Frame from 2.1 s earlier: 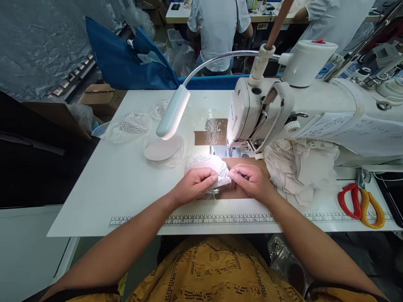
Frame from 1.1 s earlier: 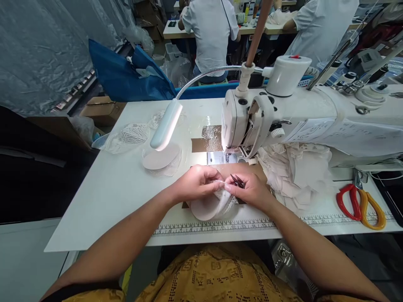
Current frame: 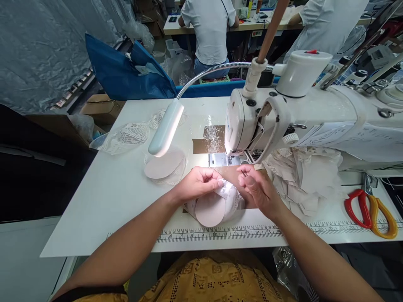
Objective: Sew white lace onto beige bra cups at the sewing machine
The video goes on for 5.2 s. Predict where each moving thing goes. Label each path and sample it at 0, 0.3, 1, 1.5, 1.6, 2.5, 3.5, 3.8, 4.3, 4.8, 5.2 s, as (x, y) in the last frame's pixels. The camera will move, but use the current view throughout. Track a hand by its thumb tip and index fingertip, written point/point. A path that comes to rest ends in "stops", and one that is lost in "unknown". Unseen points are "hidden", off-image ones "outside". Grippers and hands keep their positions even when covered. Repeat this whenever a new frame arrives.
beige bra cup with white lace: (214, 206) (213, 205) (213, 206) (213, 206) (213, 206) (215, 200) (224, 183) (223, 180) (222, 176) (218, 170) (217, 170)
black thread snips: (247, 177) (238, 186) (237, 184) (228, 178) (227, 178) (243, 183) (234, 186) stops
left hand: (226, 184)/(222, 188) (224, 181)/(223, 185) (225, 182)/(226, 185) (227, 180)/(223, 186) (227, 181)/(223, 187) (218, 169)/(221, 168) (218, 184)/(228, 170) (217, 181)/(227, 167) (214, 182)/(226, 172) (214, 176)/(224, 166) (215, 174)/(223, 164)
right hand: (243, 177)/(236, 175) (233, 188)/(229, 176) (234, 184)/(228, 174) (237, 183)/(228, 175) (238, 184)/(227, 177) (234, 181)/(235, 190) (240, 185)/(231, 176) (239, 181)/(229, 171) (242, 184)/(231, 178) (241, 181)/(230, 173) (243, 184)/(231, 172)

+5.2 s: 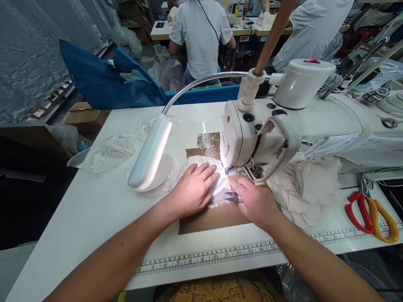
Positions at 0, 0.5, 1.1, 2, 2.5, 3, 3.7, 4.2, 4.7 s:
beige bra cup with white lace: (215, 182) (214, 183) (204, 226) (209, 240) (211, 242) (214, 247) (223, 252) (220, 254) (224, 246)
beige bra cup with white lace: (159, 175) (159, 175) (159, 175) (159, 175) (159, 175) (159, 175) (161, 182) (169, 185) (172, 186)
black thread snips: (232, 197) (230, 200) (243, 198) (241, 199) (235, 206) (233, 206) (238, 210) (238, 214) (239, 205)
left hand: (212, 188)/(220, 175) (211, 188)/(215, 173) (199, 209)/(203, 180) (226, 214)/(226, 214) (228, 215)/(226, 219) (227, 220)/(230, 216) (214, 220)/(221, 193) (218, 224)/(217, 221) (217, 211)/(209, 217)
right hand: (242, 195)/(229, 183) (241, 199)/(228, 191) (235, 198)/(229, 195) (233, 201)/(227, 194) (228, 211)/(224, 205) (223, 214)/(220, 200) (224, 216)/(228, 217) (228, 221)/(228, 217) (230, 211)/(232, 211)

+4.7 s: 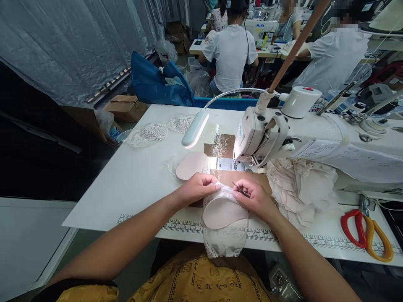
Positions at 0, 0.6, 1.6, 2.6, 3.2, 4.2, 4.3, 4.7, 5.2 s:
beige bra cup with white lace: (224, 216) (227, 195) (226, 196) (217, 186) (214, 203) (235, 228) (234, 227) (234, 225) (236, 223)
beige bra cup with white lace: (190, 166) (208, 144) (209, 144) (209, 144) (210, 145) (206, 196) (205, 196) (206, 199) (205, 202)
black thread snips: (242, 190) (244, 183) (240, 183) (235, 183) (235, 195) (230, 181) stops
left hand: (224, 187)/(216, 193) (227, 170)/(231, 171) (229, 186)/(233, 173) (220, 174)/(231, 166) (218, 188)/(228, 177) (210, 177)/(206, 181) (208, 179)/(208, 179) (219, 189)/(222, 166) (223, 187)/(221, 190)
right hand: (233, 193)/(235, 194) (242, 185)/(238, 182) (241, 183)/(235, 176) (241, 184)/(233, 175) (239, 195)/(226, 186) (218, 184)/(222, 189) (219, 183)/(223, 190) (221, 184)/(224, 190) (232, 177)/(226, 177)

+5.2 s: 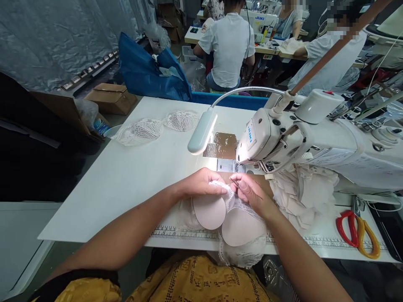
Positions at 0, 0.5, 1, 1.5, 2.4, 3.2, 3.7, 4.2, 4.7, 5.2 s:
beige bra cup with white lace: (209, 209) (211, 209) (210, 212) (209, 204) (209, 204) (212, 211) (212, 213) (213, 210) (216, 190) (224, 185)
black thread snips: (236, 184) (235, 187) (235, 189) (236, 186) (237, 186) (234, 188) (236, 187) (236, 188) (246, 182) (240, 187)
left hand: (228, 193)/(225, 195) (229, 192)/(225, 196) (222, 195)/(223, 194) (214, 182)/(210, 185) (221, 182)/(220, 187) (227, 193)/(213, 196) (220, 199)/(224, 192) (223, 191)/(219, 191) (215, 168)/(217, 161) (230, 183)/(236, 176)
right hand: (237, 182)/(229, 181) (230, 190)/(228, 188) (225, 192)/(223, 189) (228, 188)/(230, 194) (229, 187)/(228, 190) (227, 188)/(224, 187) (226, 188)/(224, 189) (226, 188)/(226, 191) (240, 181)/(243, 189) (241, 189)/(235, 182)

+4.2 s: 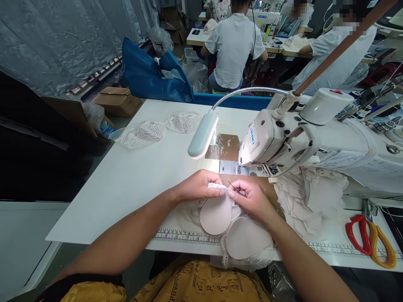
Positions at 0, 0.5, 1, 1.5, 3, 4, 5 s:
beige bra cup with white lace: (247, 241) (249, 237) (247, 237) (247, 237) (208, 208) hidden hidden
beige bra cup with white lace: (215, 214) (219, 193) (227, 188) (225, 182) (174, 194) hidden hidden
black thread snips: (239, 190) (249, 184) (243, 190) (241, 188) (230, 189) hidden (353, 246)
pile of beige fabric pieces: (310, 200) (310, 200) (310, 200) (310, 200) (310, 200) (310, 200) (327, 204)
left hand: (225, 195)/(222, 194) (217, 170)/(220, 163) (233, 186)/(239, 179) (228, 182)/(237, 172) (180, 181)/(186, 174) (172, 157)/(172, 141) (357, 193)/(348, 193)
right hand: (228, 191)/(229, 194) (243, 184)/(246, 192) (244, 192)/(238, 184) (243, 190)/(238, 181) (218, 191)/(216, 193) (218, 204)/(204, 199) (342, 239)/(338, 225)

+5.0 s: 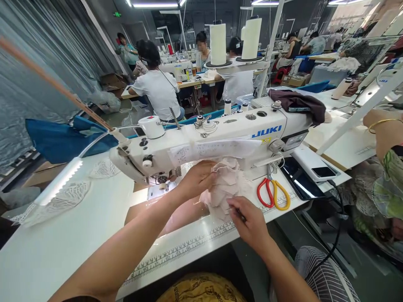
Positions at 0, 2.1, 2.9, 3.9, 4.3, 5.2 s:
black thread snips: (239, 214) (209, 223) stops
pile of beige fabric pieces: (225, 188) (206, 190) stops
white lace-covered bra cup: hidden (126, 272) outside (130, 273) (130, 268) (122, 254)
left hand: (219, 172)/(225, 174) outside/(54, 272) outside/(115, 258) (93, 301)/outside (112, 267)/(123, 267) (118, 278)/(141, 241)
right hand: (232, 213)/(225, 203) outside outside (148, 250)/(150, 247) (141, 252)/(139, 255) (128, 248)/(133, 258)

